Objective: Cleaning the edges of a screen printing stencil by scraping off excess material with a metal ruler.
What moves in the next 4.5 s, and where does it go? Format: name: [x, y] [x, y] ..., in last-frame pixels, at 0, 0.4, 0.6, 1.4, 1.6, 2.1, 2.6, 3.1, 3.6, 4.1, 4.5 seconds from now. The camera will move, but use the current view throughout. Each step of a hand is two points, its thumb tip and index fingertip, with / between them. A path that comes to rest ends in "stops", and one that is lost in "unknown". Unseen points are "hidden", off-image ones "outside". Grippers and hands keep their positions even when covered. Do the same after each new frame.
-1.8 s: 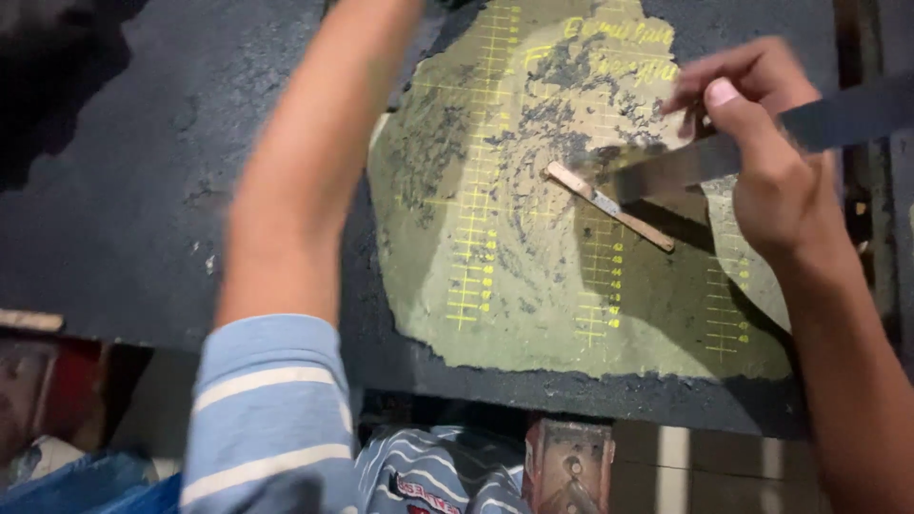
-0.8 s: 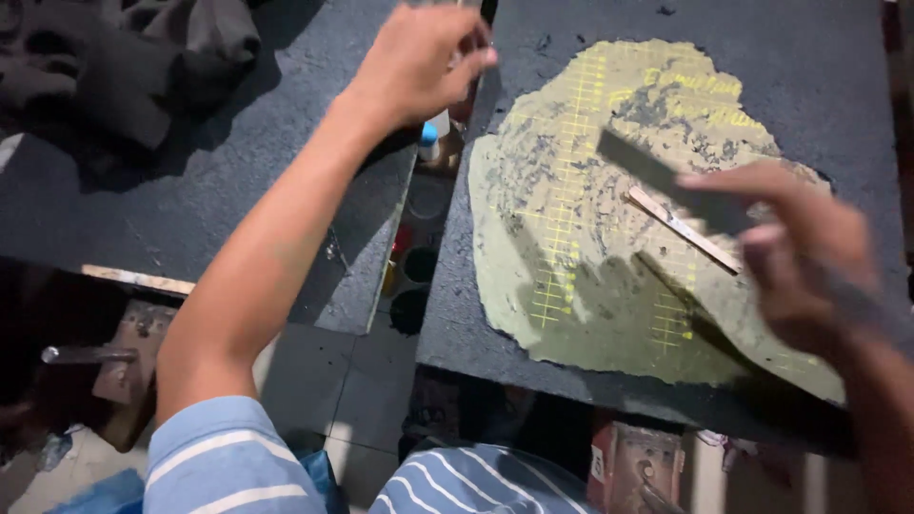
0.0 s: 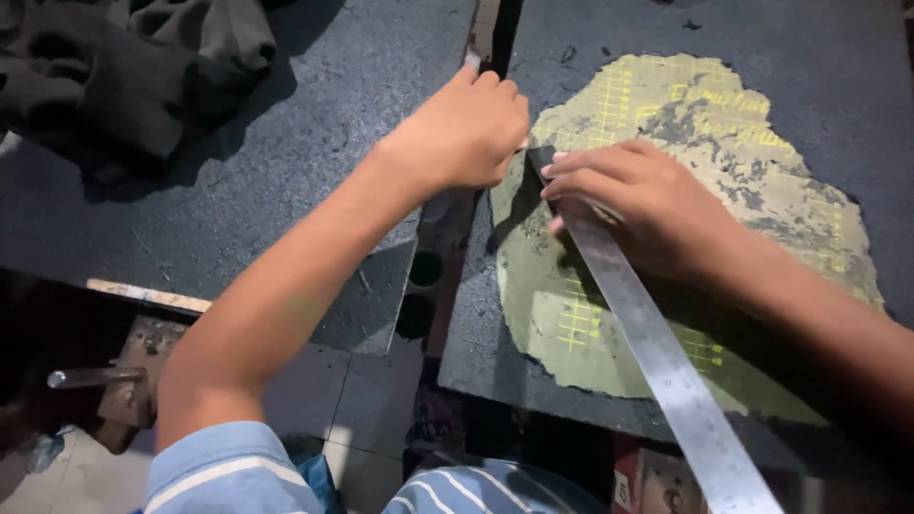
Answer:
long steel ruler: [654, 350] [668, 331] [670, 309] [707, 283] [696, 291] [654, 302] [673, 313] [657, 288] [682, 298] [672, 294] [691, 283]
left hand: [508, 139]/[503, 128] [501, 136]/[497, 131] [513, 137]/[503, 135] [474, 130]/[495, 127] [480, 159]/[471, 134] [490, 183]/[504, 123] [494, 177]/[475, 129] [503, 171]/[478, 134] [497, 127]/[482, 131] [498, 120]/[478, 140] [500, 118]/[480, 136]
right hand: [561, 224]/[551, 192] [560, 196]/[550, 176] [566, 199]/[548, 181] [563, 183]/[546, 161] [558, 174]/[535, 156] [532, 168]/[535, 158] [533, 162]/[532, 155] [534, 158]/[530, 149] [530, 160]/[535, 154] [535, 162]/[530, 143] [530, 160]/[534, 146]

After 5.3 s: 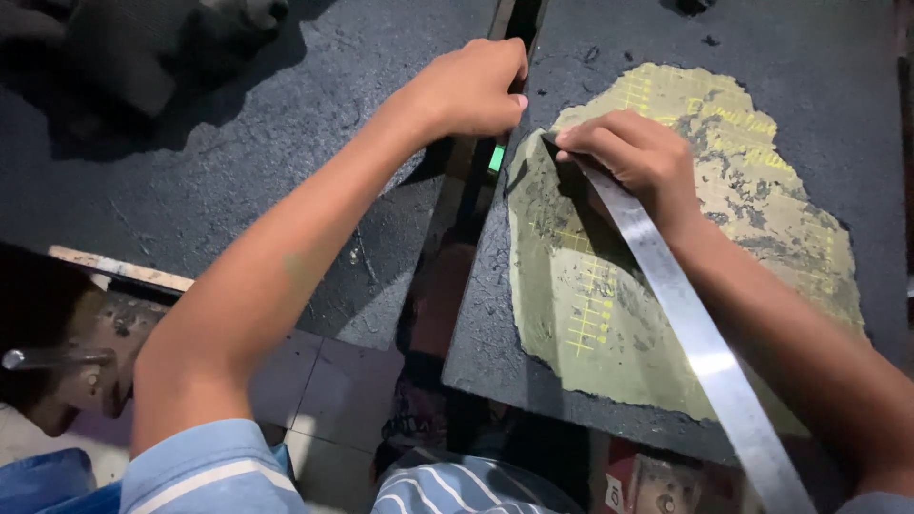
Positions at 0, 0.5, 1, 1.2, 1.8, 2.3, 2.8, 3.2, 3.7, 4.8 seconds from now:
long steel ruler: [678, 300] [684, 302] [741, 263] [694, 297] [684, 309] [783, 236] [687, 292] [702, 278] [811, 111] [772, 109]
left hand: [513, 100]/[501, 87] [518, 102]/[507, 94] [516, 105]/[513, 87] [517, 105]/[509, 92] [517, 104]/[515, 95] [515, 102]/[512, 95] [512, 109]/[530, 76] [515, 111]/[536, 64] [515, 79]/[504, 85] [550, 139]/[570, 118]
right hand: [554, 152]/[559, 146] [559, 141]/[557, 126] [568, 139]/[567, 140] [564, 135]/[565, 133] [562, 144]/[564, 135] [603, 107]/[610, 100] [564, 129]/[570, 125] [563, 135]/[568, 117] [625, 124]/[613, 114] [565, 112]/[569, 124]

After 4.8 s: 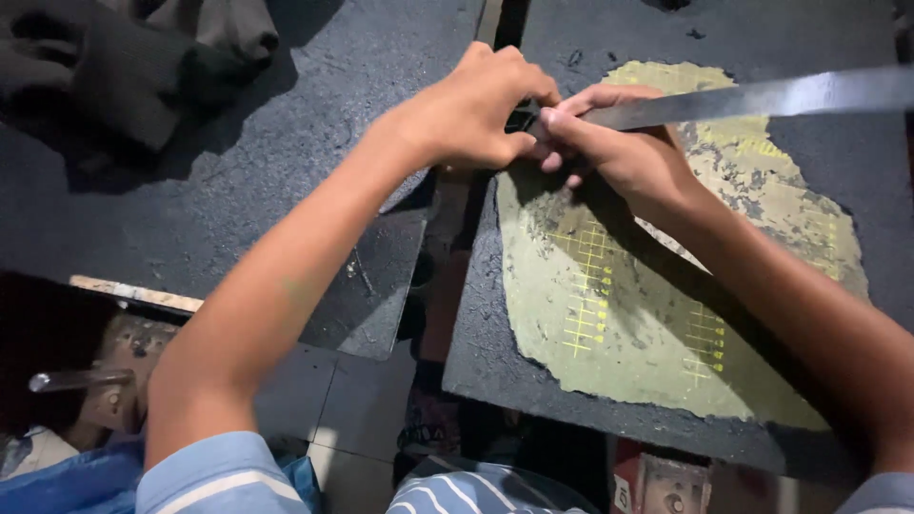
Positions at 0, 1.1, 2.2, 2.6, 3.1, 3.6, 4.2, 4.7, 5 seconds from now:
long steel ruler: [743, 100] [765, 206] [701, 206] [698, 211] [733, 200] [701, 201] [700, 221] [692, 208] [695, 218]
left hand: [534, 142]/[553, 121] [542, 117]/[551, 112] [504, 128]/[498, 110] [514, 109]/[490, 114] [513, 126]/[498, 111] [509, 128]/[502, 108] [503, 127]/[486, 124] [498, 121]/[494, 123] [509, 117]/[496, 119]
right hand: [541, 116]/[547, 128] [597, 165]/[567, 113] [550, 170]/[528, 137] [540, 155]/[525, 124] [562, 156]/[551, 130] [555, 131]/[561, 137] [559, 148]/[537, 110] [537, 128]/[544, 119] [557, 150]/[531, 107]

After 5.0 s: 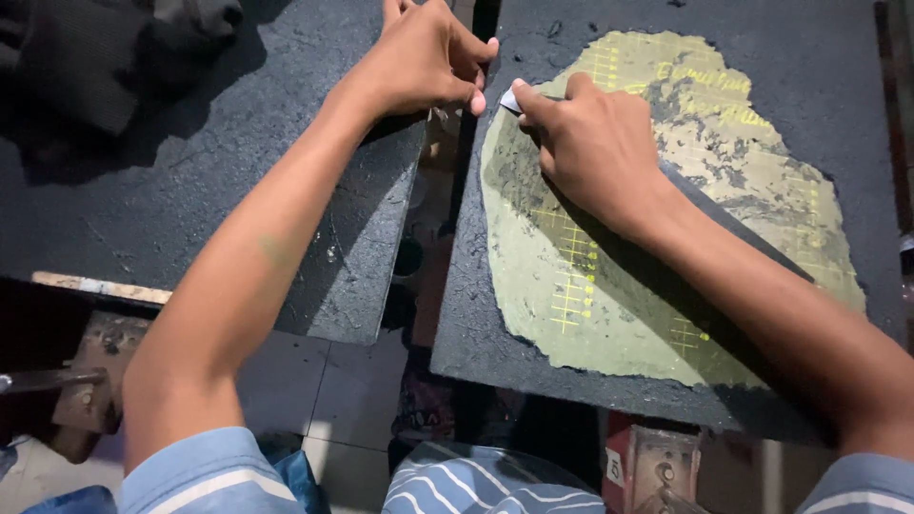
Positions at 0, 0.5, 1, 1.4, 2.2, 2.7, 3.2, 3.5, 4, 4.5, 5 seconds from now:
long steel ruler: [683, 188] [691, 181] [716, 167] [680, 185] [727, 160] [679, 176] [670, 193] [684, 172] [755, 165] [718, 186] [701, 185]
left hand: [492, 92]/[478, 95] [490, 91]/[488, 84] [496, 100]/[474, 90] [490, 96]/[471, 92] [492, 102]/[493, 70] [487, 97]/[488, 70] [499, 74]/[483, 88] [492, 98]/[495, 75] [494, 97]/[492, 74] [497, 78]/[479, 88] [487, 80]/[475, 90]
right hand: [542, 124]/[514, 81] [535, 94]/[521, 77] [502, 140]/[504, 127] [497, 138]/[497, 126] [513, 122]/[520, 108] [499, 111]/[510, 105] [493, 111]/[504, 88] [514, 77]/[519, 82] [553, 104]/[578, 99] [538, 97]/[560, 118] [532, 98]/[545, 102]

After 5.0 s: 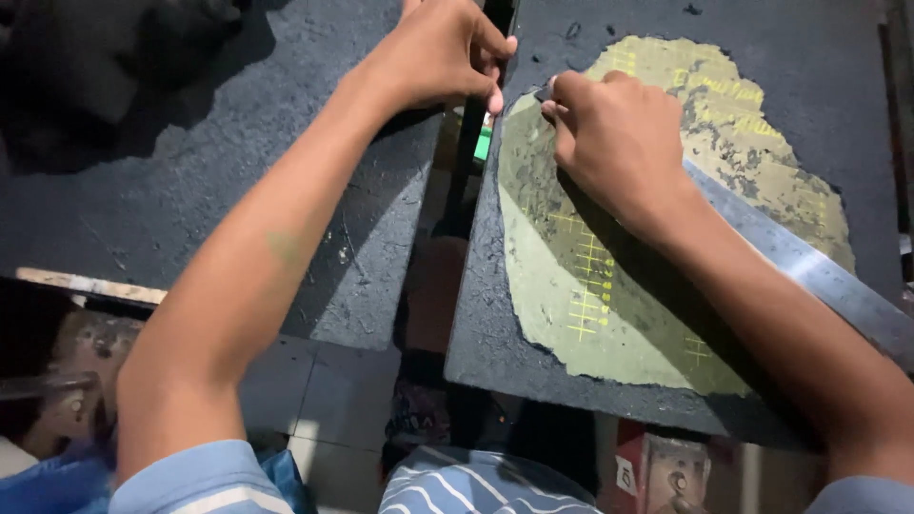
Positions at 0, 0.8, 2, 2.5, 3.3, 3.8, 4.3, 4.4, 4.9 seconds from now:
long steel ruler: [721, 200] [720, 217] [787, 161] stops
left hand: [506, 85]/[494, 95] [502, 110]/[498, 80] [541, 75]/[546, 65] [583, 11]/[564, 11] [575, 64]/[563, 28] [549, 87]/[554, 56] [552, 59]/[554, 56] [567, 44]/[560, 50] [545, 73]/[539, 76]
right hand: [552, 105]/[564, 111] [546, 90]/[560, 95] [689, 27]/[705, 21] [686, 24]/[708, 27] [687, 27]/[707, 21] [687, 27]/[698, 39] [687, 25]/[699, 35] stops

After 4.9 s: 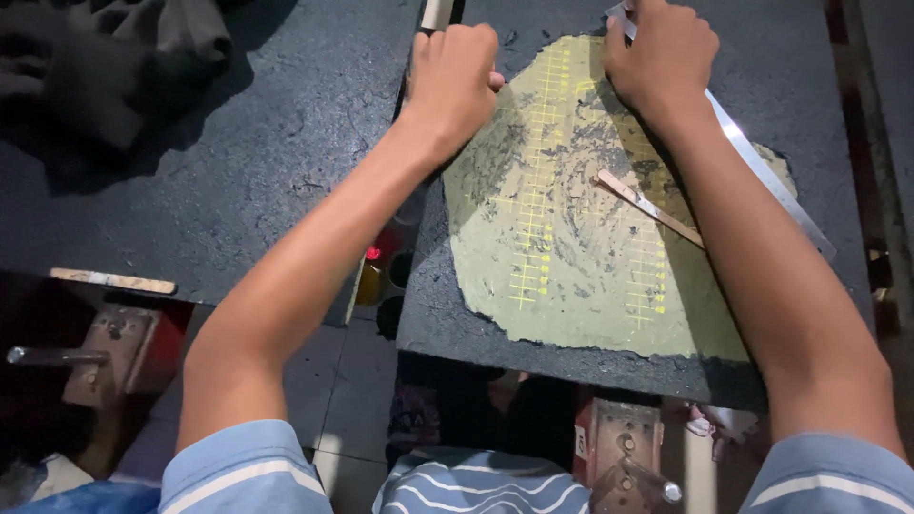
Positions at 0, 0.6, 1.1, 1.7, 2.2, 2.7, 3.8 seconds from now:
long steel ruler: [734, 134] [731, 136] [732, 133] [731, 132] [733, 127] [750, 121] [673, 124]
left hand: [486, 73]/[480, 75] [472, 22]/[481, 14] [506, 85]/[460, 58] [460, 75]/[470, 84] [482, 61]/[449, 81] [487, 67]/[442, 81] [480, 67]/[460, 83]
right hand: [614, 20]/[631, 20] [615, 18]/[636, 14] [617, 17]/[635, 10] [614, 21]/[633, 15] [615, 18]/[630, 17] [606, 22]/[622, 16] [482, 101]/[498, 95]

